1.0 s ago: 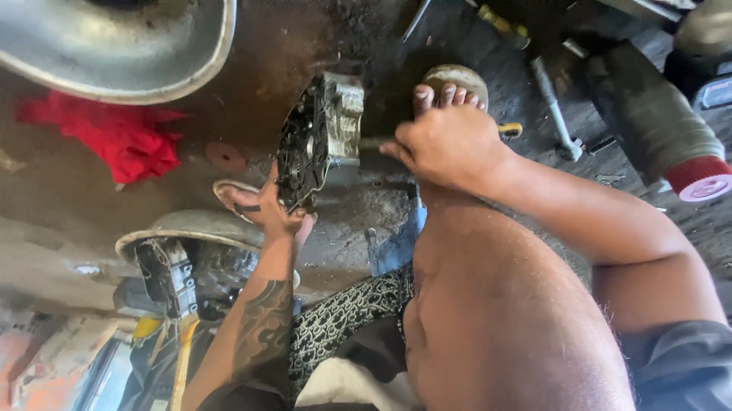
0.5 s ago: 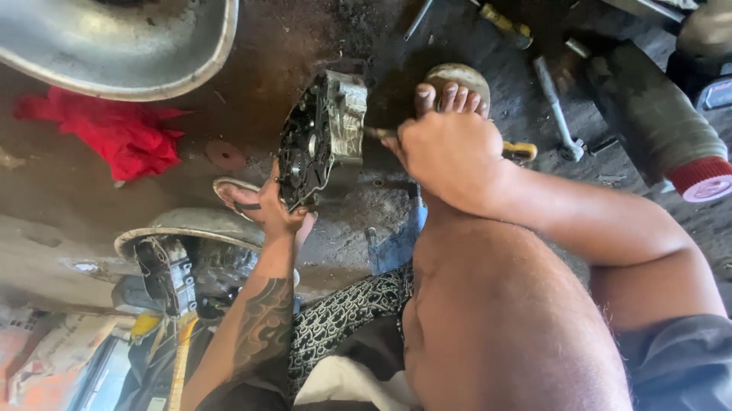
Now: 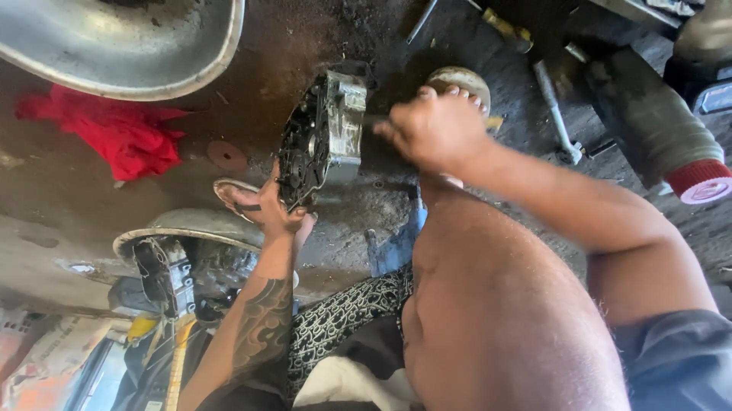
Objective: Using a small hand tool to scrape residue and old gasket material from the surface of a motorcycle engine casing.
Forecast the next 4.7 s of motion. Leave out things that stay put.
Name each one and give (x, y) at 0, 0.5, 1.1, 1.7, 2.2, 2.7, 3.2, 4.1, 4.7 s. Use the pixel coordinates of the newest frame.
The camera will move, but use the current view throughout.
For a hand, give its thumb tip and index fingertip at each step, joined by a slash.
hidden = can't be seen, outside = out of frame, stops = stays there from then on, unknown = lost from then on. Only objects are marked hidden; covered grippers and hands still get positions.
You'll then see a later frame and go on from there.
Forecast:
left hand: (312, 211)/(284, 154) (308, 206)/(280, 162) (308, 212)/(283, 153) (301, 214)/(279, 161) (312, 211)/(301, 160) (314, 214)/(287, 154) (306, 213)/(285, 155) (289, 207)/(276, 151) (299, 199)/(282, 149)
right hand: (387, 132)/(411, 133) (383, 135)/(409, 136) (383, 145)/(408, 145) (383, 141)/(409, 139) (381, 145)/(406, 143) (381, 136)/(408, 138) (387, 121)/(415, 117) (349, 110)/(372, 72) (355, 112)/(370, 70)

